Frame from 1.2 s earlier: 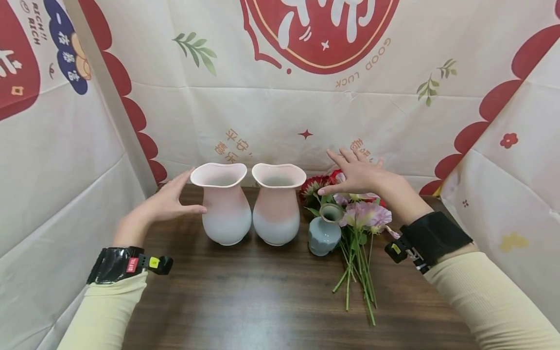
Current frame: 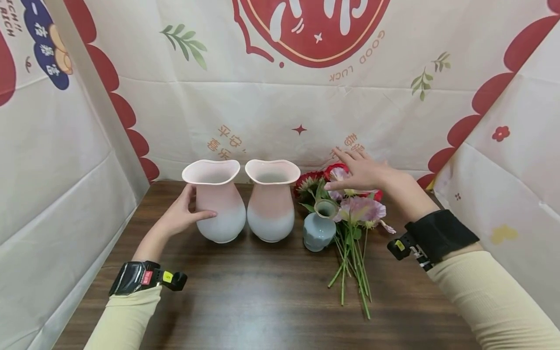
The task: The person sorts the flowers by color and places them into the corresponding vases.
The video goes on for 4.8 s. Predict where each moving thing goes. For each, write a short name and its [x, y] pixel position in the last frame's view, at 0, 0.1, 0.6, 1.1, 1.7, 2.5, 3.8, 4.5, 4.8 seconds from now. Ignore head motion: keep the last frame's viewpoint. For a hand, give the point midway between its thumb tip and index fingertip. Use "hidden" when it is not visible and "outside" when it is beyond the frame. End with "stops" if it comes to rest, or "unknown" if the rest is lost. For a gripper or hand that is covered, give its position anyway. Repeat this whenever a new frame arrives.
pink artificial flower: [341, 181] [341, 181] [341, 181] [341, 181] [341, 181] [364, 186] [365, 188] [370, 184] [375, 180]
right hand: [337, 166] [338, 168] [352, 175] [362, 188] [360, 205] [367, 218] [369, 214] [376, 212] [377, 207]

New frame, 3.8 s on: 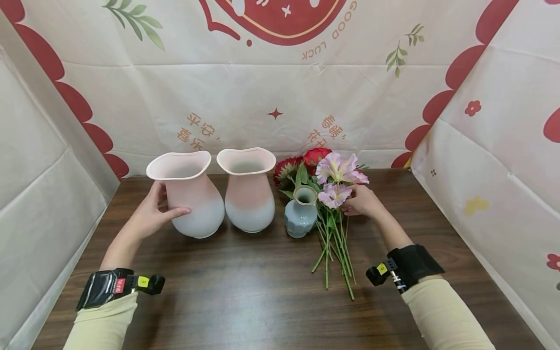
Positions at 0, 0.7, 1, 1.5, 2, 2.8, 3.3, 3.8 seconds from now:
pink artificial flower: [339, 172] [343, 168] [346, 163] [351, 147] [346, 113] [296, 64] [274, 42] [253, 21]
right hand: [350, 198] [356, 196] [357, 191] [363, 176] [356, 148] [309, 108] [285, 91] [261, 74]

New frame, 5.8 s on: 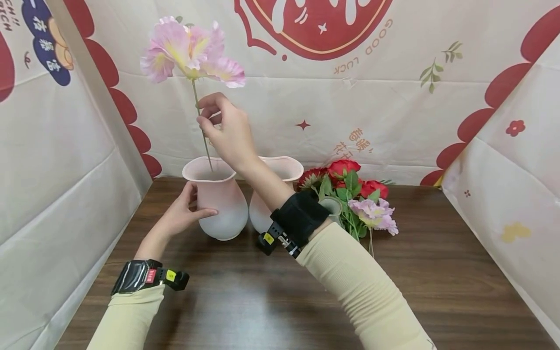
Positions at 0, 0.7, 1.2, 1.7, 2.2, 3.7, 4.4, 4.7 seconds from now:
pink artificial flower: [192, 60] [188, 147] [197, 146] stops
right hand: [209, 112] [228, 146] [281, 134] [313, 136] [346, 150] [404, 220] [389, 237] [388, 239]

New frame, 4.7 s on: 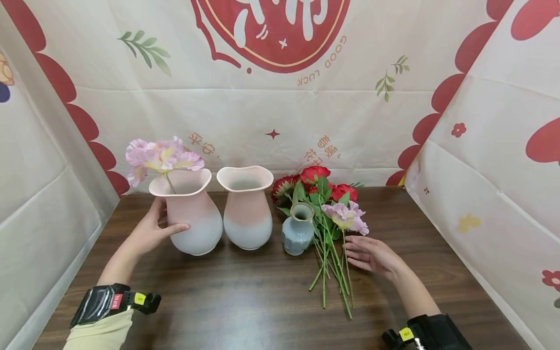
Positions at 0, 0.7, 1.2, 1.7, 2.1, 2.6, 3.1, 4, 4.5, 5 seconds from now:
pink artificial flower: [344, 218] [345, 218] [348, 213] [348, 192] [319, 181] [253, 150] [197, 106] [157, 81] [141, 91] [145, 185]
right hand: [357, 239] [352, 240] [353, 234] [347, 220] [318, 216] [262, 186] [208, 148] [171, 120] [160, 130] [195, 169]

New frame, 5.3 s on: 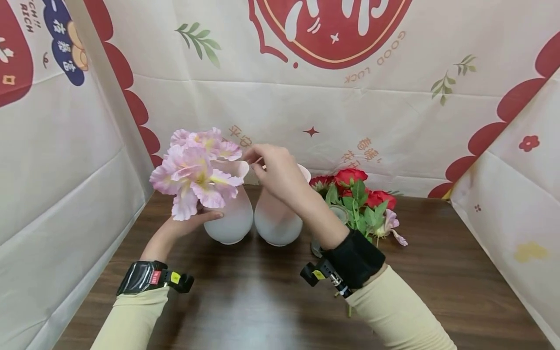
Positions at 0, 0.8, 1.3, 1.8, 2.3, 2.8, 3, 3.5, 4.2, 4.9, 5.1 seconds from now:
pink artificial flower: [388, 226] [388, 226] [388, 226] [388, 226] [388, 226] [388, 226] [388, 226] [388, 226] [397, 222] [403, 225] [402, 222]
right hand: [258, 161] [317, 166] [355, 181] [381, 198] [391, 216] [392, 227] [391, 231] [389, 239] [386, 247] [392, 245] [394, 243]

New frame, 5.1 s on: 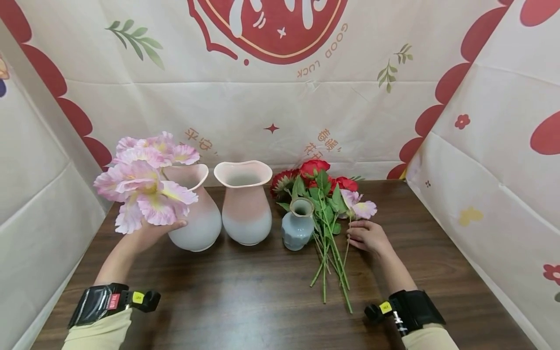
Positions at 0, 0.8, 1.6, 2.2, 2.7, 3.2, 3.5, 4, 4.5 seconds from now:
pink artificial flower: [357, 208] [367, 196] [372, 181] [367, 176] [347, 170] [298, 138] [263, 122] [216, 92] [191, 69]
right hand: [358, 227] [368, 217] [375, 203] [367, 198] [348, 193] [304, 179] [272, 168] [227, 140] [197, 121]

